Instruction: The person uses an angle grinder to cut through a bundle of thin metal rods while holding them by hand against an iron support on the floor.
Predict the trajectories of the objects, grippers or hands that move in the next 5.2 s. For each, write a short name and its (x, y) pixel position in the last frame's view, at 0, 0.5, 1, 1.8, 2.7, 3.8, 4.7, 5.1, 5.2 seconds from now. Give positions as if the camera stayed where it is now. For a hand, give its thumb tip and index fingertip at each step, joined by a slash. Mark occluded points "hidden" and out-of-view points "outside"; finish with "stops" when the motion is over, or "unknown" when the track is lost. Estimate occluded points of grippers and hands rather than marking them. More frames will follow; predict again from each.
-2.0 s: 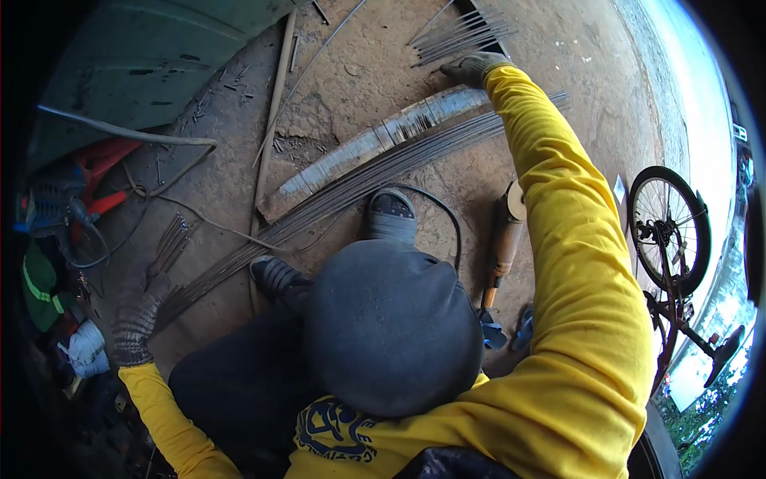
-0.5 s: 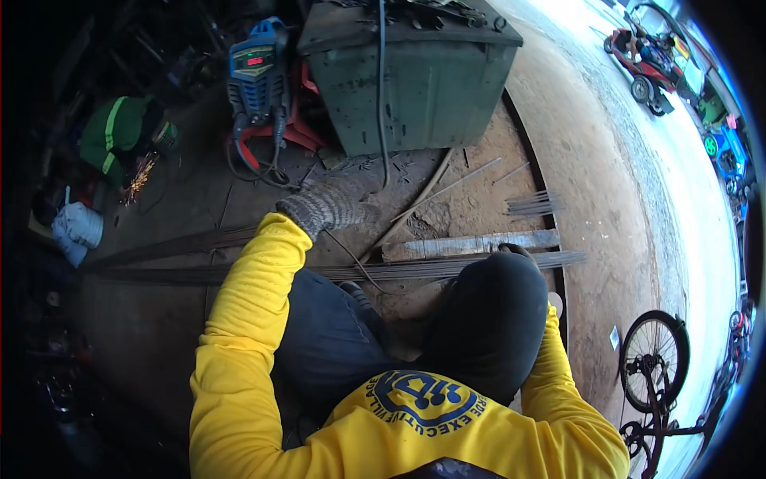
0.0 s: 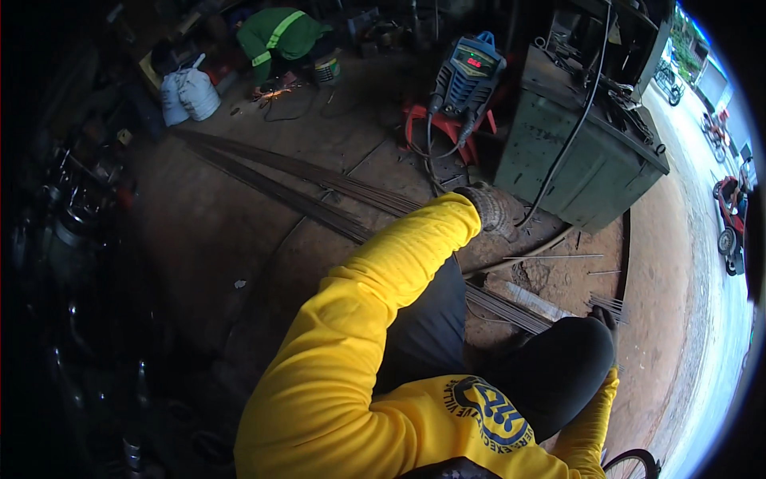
left hand: (510, 240)/(518, 216) (513, 246)/(517, 219) (521, 219)/(517, 203) (493, 206)/(494, 202) (465, 191)/(456, 192) (448, 194)/(444, 191) (463, 200)/(454, 191) (460, 201)/(452, 189) (468, 201)/(459, 189)
right hand: (597, 310)/(593, 306) (611, 282)/(609, 269) (565, 326)/(571, 307) (586, 346)/(593, 324) (580, 357)/(585, 328) (548, 368)/(558, 338) (554, 360)/(563, 337) (556, 362)/(567, 335) (558, 361)/(569, 334)

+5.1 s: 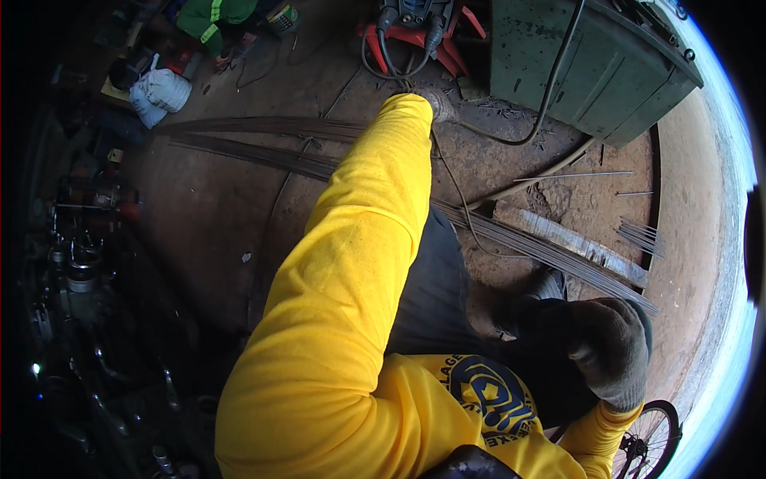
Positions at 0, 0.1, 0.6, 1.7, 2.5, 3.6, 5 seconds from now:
left hand: (454, 120)/(444, 108) (463, 119)/(452, 107) (451, 121)/(443, 109) (460, 120)/(447, 108) (462, 119)/(452, 105) (459, 116)/(455, 110) (466, 213)/(461, 207)
right hand: (565, 348)/(584, 309) (568, 347)/(588, 308) (568, 346)/(585, 308) (573, 348)/(590, 311) (575, 347)/(593, 310) (566, 356)/(586, 310) (554, 353)/(563, 311)

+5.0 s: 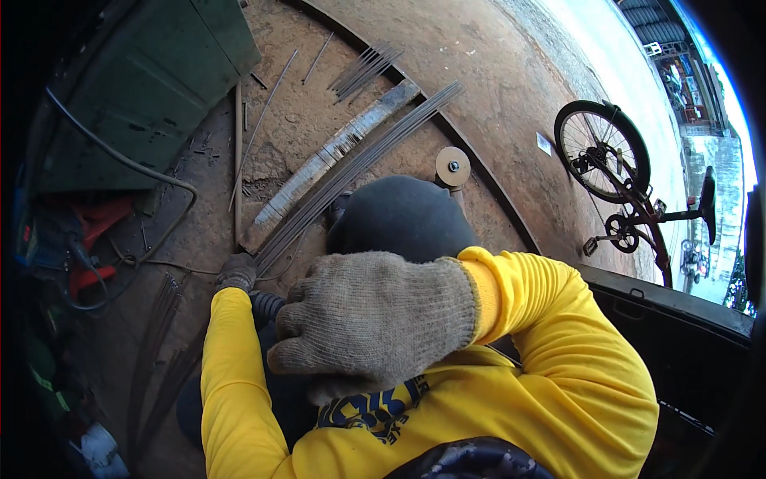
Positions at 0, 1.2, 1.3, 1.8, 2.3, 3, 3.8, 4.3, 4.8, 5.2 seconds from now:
left hand: (250, 264)/(245, 263) (228, 260)/(224, 257) (236, 254)/(230, 253) (241, 246)/(237, 252) (239, 256)/(234, 257) (247, 249)/(242, 250) (275, 234)/(268, 210) (268, 228)/(267, 211) (258, 223)/(260, 217) (256, 225)/(255, 224)
right hand: (325, 395)/(288, 356) (330, 397)/(316, 358) (329, 402)/(305, 365) (323, 395)/(283, 362) (324, 384)/(288, 347) (326, 395)/(303, 357) (323, 399)/(291, 363) (322, 393)/(294, 359) stops

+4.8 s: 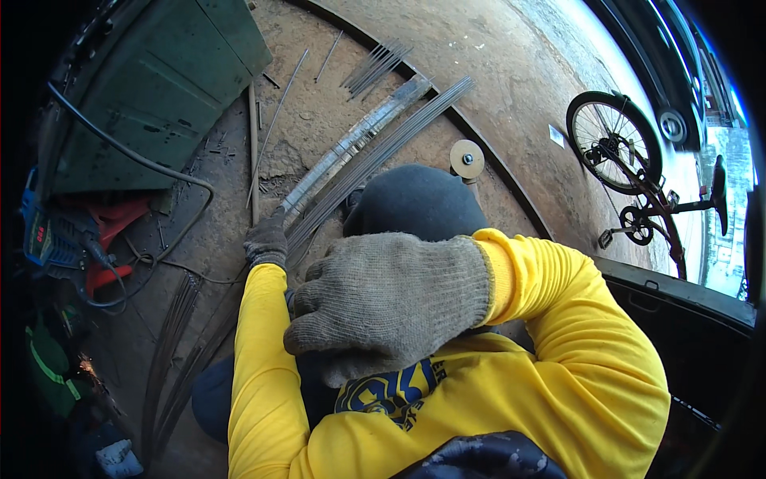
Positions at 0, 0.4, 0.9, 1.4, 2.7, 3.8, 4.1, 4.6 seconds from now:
right hand: (338, 378)/(318, 342) (339, 375)/(314, 338) (347, 381)/(315, 341) (361, 116)/(369, 102) (362, 151)/(372, 121) stops

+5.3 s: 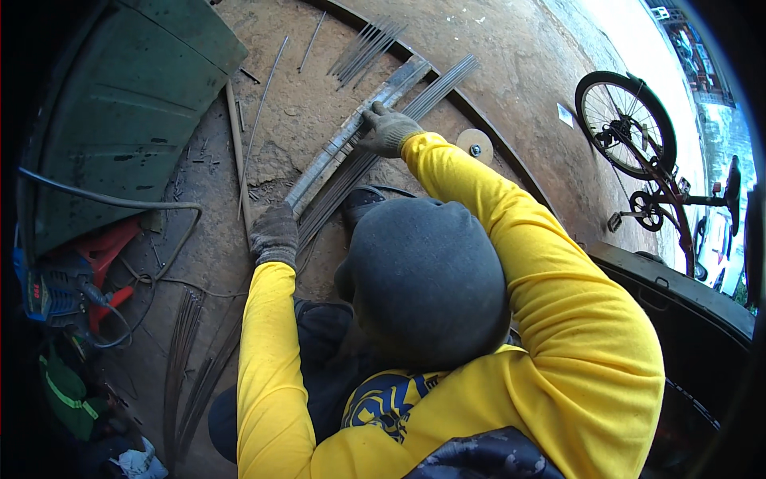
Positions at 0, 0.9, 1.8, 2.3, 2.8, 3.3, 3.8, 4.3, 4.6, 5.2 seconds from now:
orange angle grinder: (475, 150) (475, 150) (475, 150) (475, 150) (475, 150) (475, 150) (479, 183) (352, 90) (268, 131) (274, 88)
single long thin metal rod: (274, 228) (271, 230) (269, 230) (272, 232) (275, 227) (268, 236) (240, 288) stops
left hand: (283, 211)/(282, 213) (281, 213)/(279, 215) (282, 214)/(279, 216) (293, 217)/(287, 207) (296, 215)/(290, 204) (293, 224)/(284, 206) (333, 214)/(327, 208) (357, 133)/(367, 129) (313, 129)/(304, 128) (346, 125)/(318, 101)

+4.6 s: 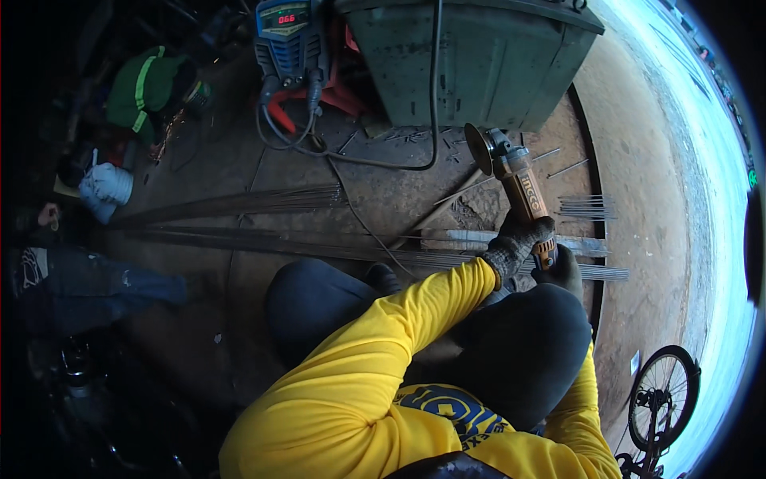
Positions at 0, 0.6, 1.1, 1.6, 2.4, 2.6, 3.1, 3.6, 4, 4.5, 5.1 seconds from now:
orange angle grinder: (521, 192) (559, 181) (556, 197) (574, 214) (616, 269) (630, 280) (623, 241) (615, 234) (601, 234) (602, 256) (577, 274)
left hand: (550, 222)/(541, 215) (573, 240)/(568, 213) (571, 253)/(564, 224) (573, 268)/(574, 252) (394, 181)/(396, 167) (354, 165)/(353, 148) (350, 331)/(342, 328) (350, 331)/(342, 329) (303, 371)/(298, 371) (335, 296)/(332, 294) (271, 234)/(278, 231)
right hand: (534, 272)/(548, 247) (541, 274)/(541, 263) (568, 256)/(570, 222) (553, 233)/(572, 213) (587, 290)/(607, 276) (591, 294)/(609, 279) (586, 275)/(602, 257) (588, 256)/(602, 239) (580, 221)/(591, 205) (573, 257)/(598, 241) (549, 282)/(576, 264)

